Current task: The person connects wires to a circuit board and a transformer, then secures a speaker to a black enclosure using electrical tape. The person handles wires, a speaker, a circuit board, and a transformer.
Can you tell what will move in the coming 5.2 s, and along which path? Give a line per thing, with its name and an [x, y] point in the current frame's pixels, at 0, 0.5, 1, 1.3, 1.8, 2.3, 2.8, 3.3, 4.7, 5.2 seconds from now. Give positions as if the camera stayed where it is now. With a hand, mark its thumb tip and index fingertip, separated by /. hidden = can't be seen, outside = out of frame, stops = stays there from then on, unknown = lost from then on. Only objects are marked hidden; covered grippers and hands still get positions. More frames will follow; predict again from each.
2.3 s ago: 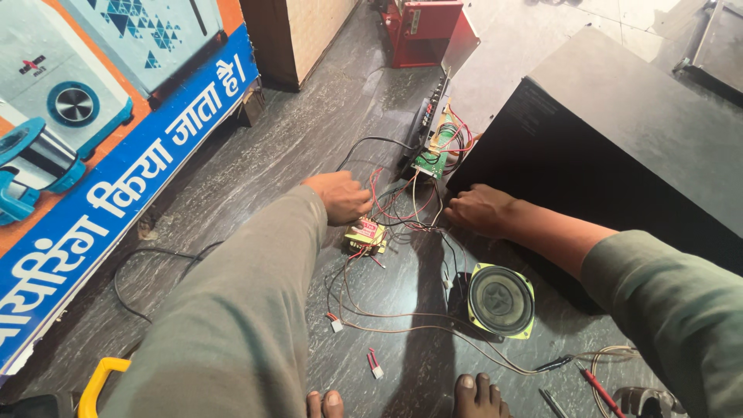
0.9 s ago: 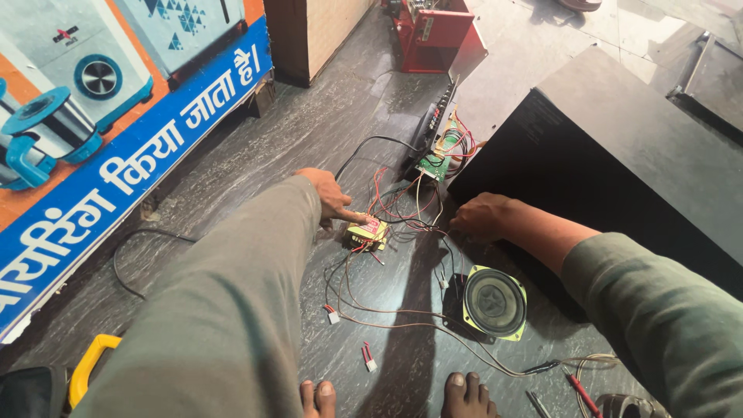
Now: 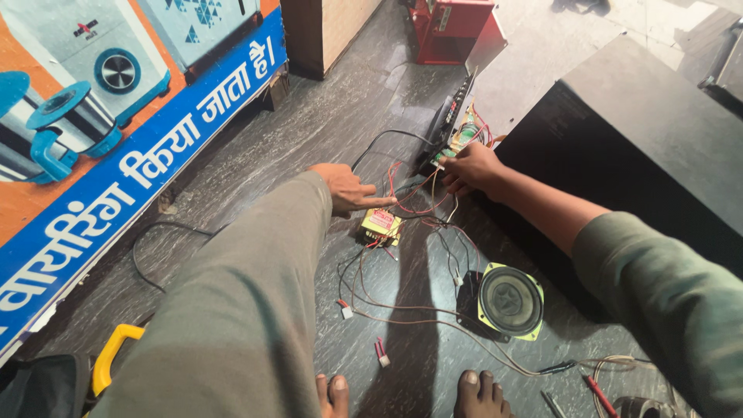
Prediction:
left hand: [345, 217]/[396, 202] [347, 219]/[389, 209] [344, 220]/[385, 212] [344, 221]/[385, 212] [340, 222]/[381, 211] [342, 219]/[383, 206] [363, 210]/[401, 187] [399, 142]/[398, 140] outside unknown
right hand: [442, 160]/[447, 175] [440, 164]/[441, 176] [433, 161]/[440, 172] [437, 160]/[439, 173] [448, 165]/[437, 161] [442, 162]/[441, 163] [425, 167]/[432, 165] [451, 150]/[458, 133] unknown

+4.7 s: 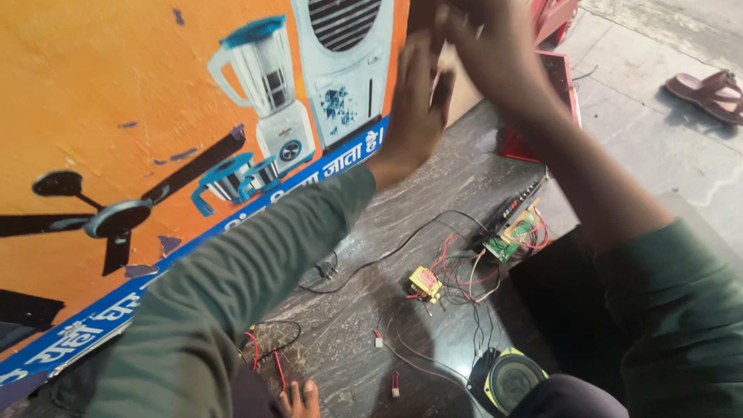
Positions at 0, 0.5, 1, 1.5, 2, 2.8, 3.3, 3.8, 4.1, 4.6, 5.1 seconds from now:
black electrical tape roll: hidden hidden hidden [536, 198] [497, 218] [515, 229] [524, 278] [515, 276] stops
black power cord with plug: [401, 245] [401, 245] [401, 245] [420, 242] [417, 253] [477, 228] [429, 239] stops

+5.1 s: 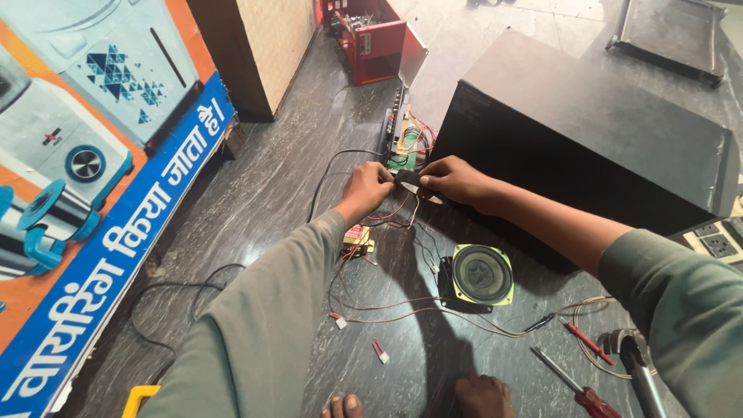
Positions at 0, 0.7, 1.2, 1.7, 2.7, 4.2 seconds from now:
black electrical tape roll: [419, 187] [443, 189] [491, 216] [560, 268] [544, 311] [544, 311]
left hand: [394, 183]/[390, 179] [401, 175]/[396, 169] [466, 187]/[463, 180] [525, 245]/[525, 243] [475, 278]/[499, 254] [486, 277]/[494, 258]
right hand: [422, 181]/[419, 187] [440, 190]/[444, 198] [475, 209]/[489, 212] [531, 255]/[543, 258] [532, 286]/[543, 279] [509, 324]/[486, 278]

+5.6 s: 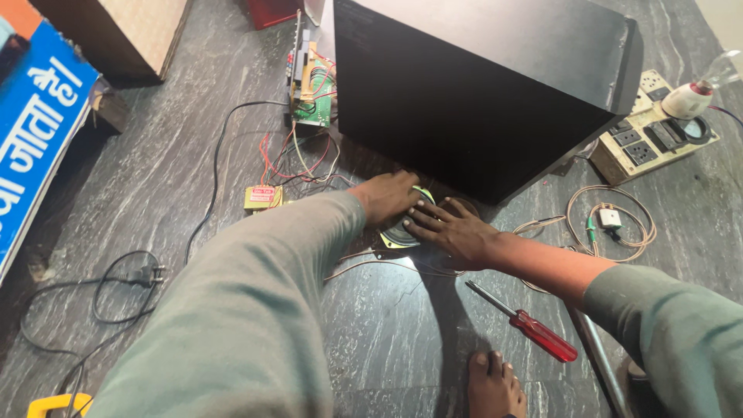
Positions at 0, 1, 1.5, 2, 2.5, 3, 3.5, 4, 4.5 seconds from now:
left hand: [401, 210]/[417, 195] [365, 224]/[409, 205] [370, 219]/[410, 204] [369, 221]/[412, 206] [363, 229]/[405, 217] [366, 220]/[402, 204] [364, 225]/[400, 201] [364, 223]/[399, 203] [363, 226]/[403, 212]
right hand: [433, 258]/[407, 221] [437, 250]/[413, 219] [433, 258]/[407, 221] [438, 254]/[406, 221] [437, 254]/[405, 224] [428, 248]/[405, 215] [425, 248]/[403, 211] [433, 247]/[405, 215] [436, 241]/[406, 220]

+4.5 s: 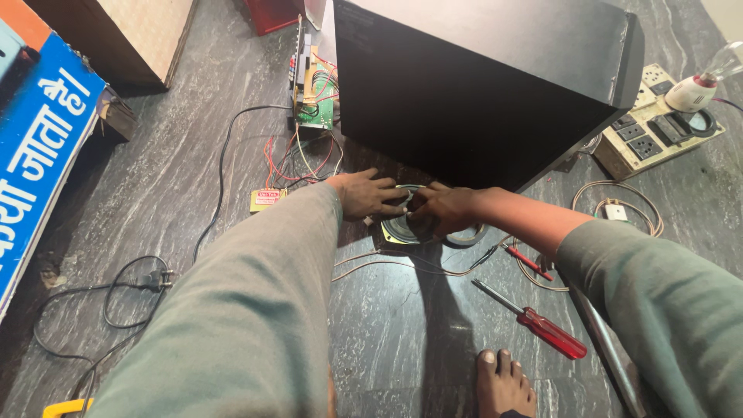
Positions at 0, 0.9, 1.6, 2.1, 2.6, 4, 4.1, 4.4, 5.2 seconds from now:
round speaker with yellow-green frame: [407, 216] [410, 215] [409, 215] [410, 209] [408, 210] [418, 204] stops
left hand: [368, 227]/[407, 213] [367, 226]/[410, 216] [368, 226]/[407, 216] [368, 222]/[401, 197] [372, 193]/[384, 173] [418, 226]/[411, 183] [423, 232]/[414, 189] [422, 249]/[420, 210] [398, 235]/[408, 208]
right hand: [441, 241]/[410, 220] [436, 246]/[415, 213] [437, 245]/[416, 210] [445, 250]/[414, 204] [442, 240]/[410, 200] [440, 217]/[423, 179] [440, 217]/[423, 179] [434, 221]/[420, 177] [437, 241]/[419, 202]

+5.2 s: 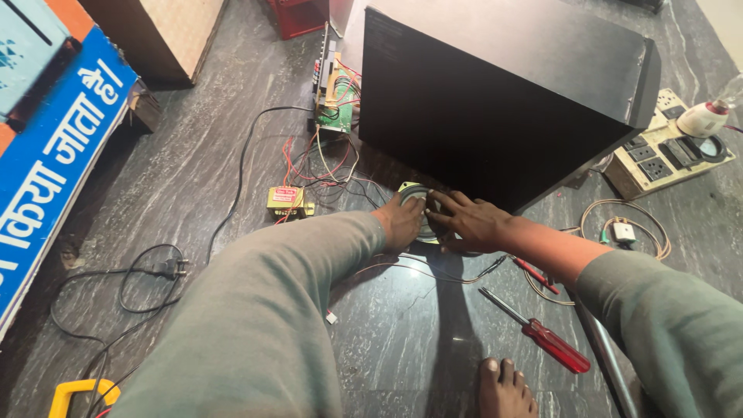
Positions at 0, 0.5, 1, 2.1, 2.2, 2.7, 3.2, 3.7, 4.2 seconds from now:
left hand: [406, 241]/[416, 216] [416, 240]/[418, 215] [411, 236]/[421, 211] [418, 229]/[426, 206] [418, 229]/[423, 209] [416, 230]/[426, 206] [428, 248]/[432, 221] [431, 238]/[436, 203] [418, 237]/[418, 203]
right hand: [445, 250]/[429, 211] [446, 257]/[428, 213] [451, 254]/[432, 211] [451, 243]/[432, 199] [450, 240]/[430, 195] [442, 242]/[434, 205] [453, 243]/[438, 210] [459, 245]/[443, 209] [443, 239]/[428, 212]

